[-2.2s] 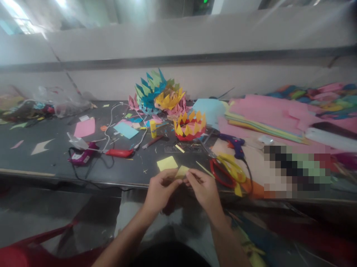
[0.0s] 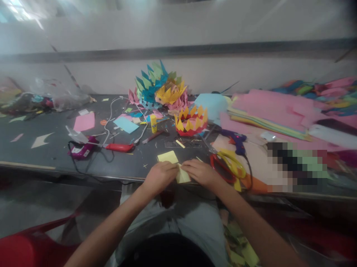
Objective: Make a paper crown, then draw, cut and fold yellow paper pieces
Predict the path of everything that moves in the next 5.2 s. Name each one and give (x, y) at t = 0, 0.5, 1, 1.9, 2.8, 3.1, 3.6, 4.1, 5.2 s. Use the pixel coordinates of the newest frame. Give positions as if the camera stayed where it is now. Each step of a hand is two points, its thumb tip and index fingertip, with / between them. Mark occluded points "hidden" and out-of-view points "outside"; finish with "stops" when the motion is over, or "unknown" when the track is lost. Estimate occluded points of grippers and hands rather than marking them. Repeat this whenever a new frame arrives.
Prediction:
left hand: (178, 173)/(178, 173) (178, 172)/(178, 173) (181, 177)/(180, 173) (179, 180)/(182, 177) (176, 163)/(174, 167) (177, 164)/(175, 165) (177, 166)/(178, 168) (178, 168)/(178, 169) (178, 169)/(179, 170)
right hand: (185, 170)/(180, 169) (186, 170)/(179, 170) (186, 175)/(183, 175) (192, 175)/(196, 185) (184, 161)/(185, 165) (183, 164)/(183, 165) (184, 166)/(179, 166) stops

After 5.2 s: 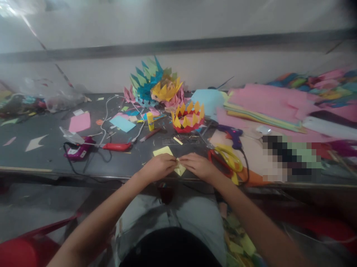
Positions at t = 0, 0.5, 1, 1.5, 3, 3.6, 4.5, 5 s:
left hand: (177, 166)/(177, 167) (176, 166)/(175, 167) (177, 175)/(180, 166) (176, 168)/(176, 167) (174, 162)/(170, 162) (170, 163)/(173, 164) (168, 165)/(170, 166) (169, 166)/(170, 167)

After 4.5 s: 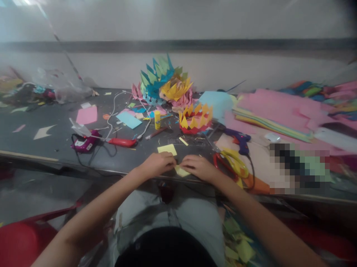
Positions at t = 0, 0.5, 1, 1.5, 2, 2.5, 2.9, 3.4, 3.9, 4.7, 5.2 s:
left hand: (173, 165)/(175, 166) (174, 166)/(175, 167) (175, 170)/(171, 170) (175, 175)/(177, 172) (176, 180)/(180, 171) (177, 181)/(180, 171) (185, 185)/(182, 170) (183, 185)/(185, 169) (177, 178)/(183, 164) (181, 173)/(182, 173) (182, 171)/(180, 172)
right hand: (181, 166)/(179, 169) (182, 168)/(178, 170) (182, 169)/(179, 171) (186, 166)/(183, 166) (187, 166)/(183, 167) (188, 166)/(185, 168) (188, 166)/(185, 166) (190, 167)/(184, 167) (193, 166)/(188, 166) (186, 176)/(181, 170) (188, 174)/(185, 169)

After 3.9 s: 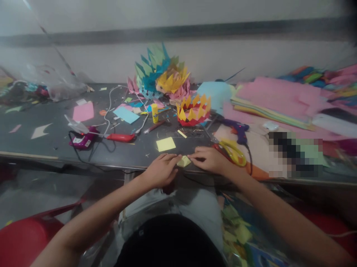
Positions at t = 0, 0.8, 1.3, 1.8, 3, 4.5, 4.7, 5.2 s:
left hand: (177, 170)/(182, 156) (181, 165)/(181, 165) (181, 163)/(179, 164) (181, 164)/(177, 163) (183, 162)/(181, 161) (179, 171)/(182, 168) (180, 168)/(182, 168) (182, 166)/(184, 164)
right hand: (192, 157)/(187, 157) (185, 167)/(180, 162) (187, 165)/(184, 161) (187, 163)/(183, 161) (187, 162)/(184, 162) (182, 158)/(185, 159) (184, 157)/(188, 158) (189, 158)/(189, 159)

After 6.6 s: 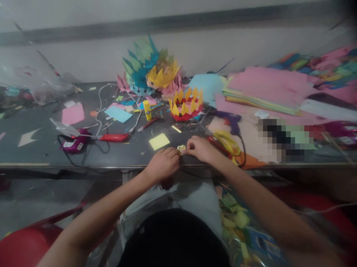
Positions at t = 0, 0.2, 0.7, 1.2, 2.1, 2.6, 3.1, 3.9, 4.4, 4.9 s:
left hand: (178, 160)/(180, 157) (177, 161)/(180, 157) (179, 159)/(181, 158) (180, 159)/(181, 155) (179, 156)/(181, 154) (181, 151)/(182, 146) (180, 149)/(177, 151) (175, 153)/(177, 154) stops
right hand: (182, 150)/(188, 151) (185, 150)/(189, 149) (185, 146)/(182, 145) (183, 149)/(180, 151) (184, 152)/(180, 150) (183, 150)/(181, 145) (183, 145)/(180, 147) (182, 151)/(180, 153) stops

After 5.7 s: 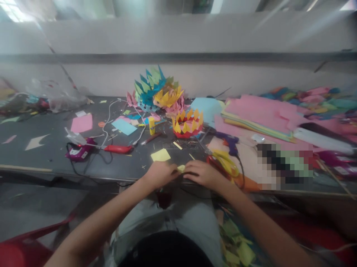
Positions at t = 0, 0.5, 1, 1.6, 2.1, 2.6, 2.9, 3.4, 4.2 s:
yellow folded paper piece: (181, 169) (180, 165) (180, 165) (179, 165) (179, 165) (180, 164) (181, 165) (185, 162) (185, 153)
left hand: (177, 172)/(173, 171) (179, 169)/(177, 171) (177, 168)/(177, 169) (176, 178)/(179, 172) (176, 180)/(178, 173) (178, 181)/(179, 172) (179, 181)/(180, 171) (183, 187)/(184, 170) (161, 153)/(159, 147)
right hand: (184, 172)/(182, 172) (183, 169)/(181, 171) (180, 165)/(182, 168) (180, 166)/(182, 167) (180, 166)/(182, 168) (182, 165)/(184, 167) (183, 165)/(185, 166) (186, 165)/(183, 163) (188, 159)/(186, 152)

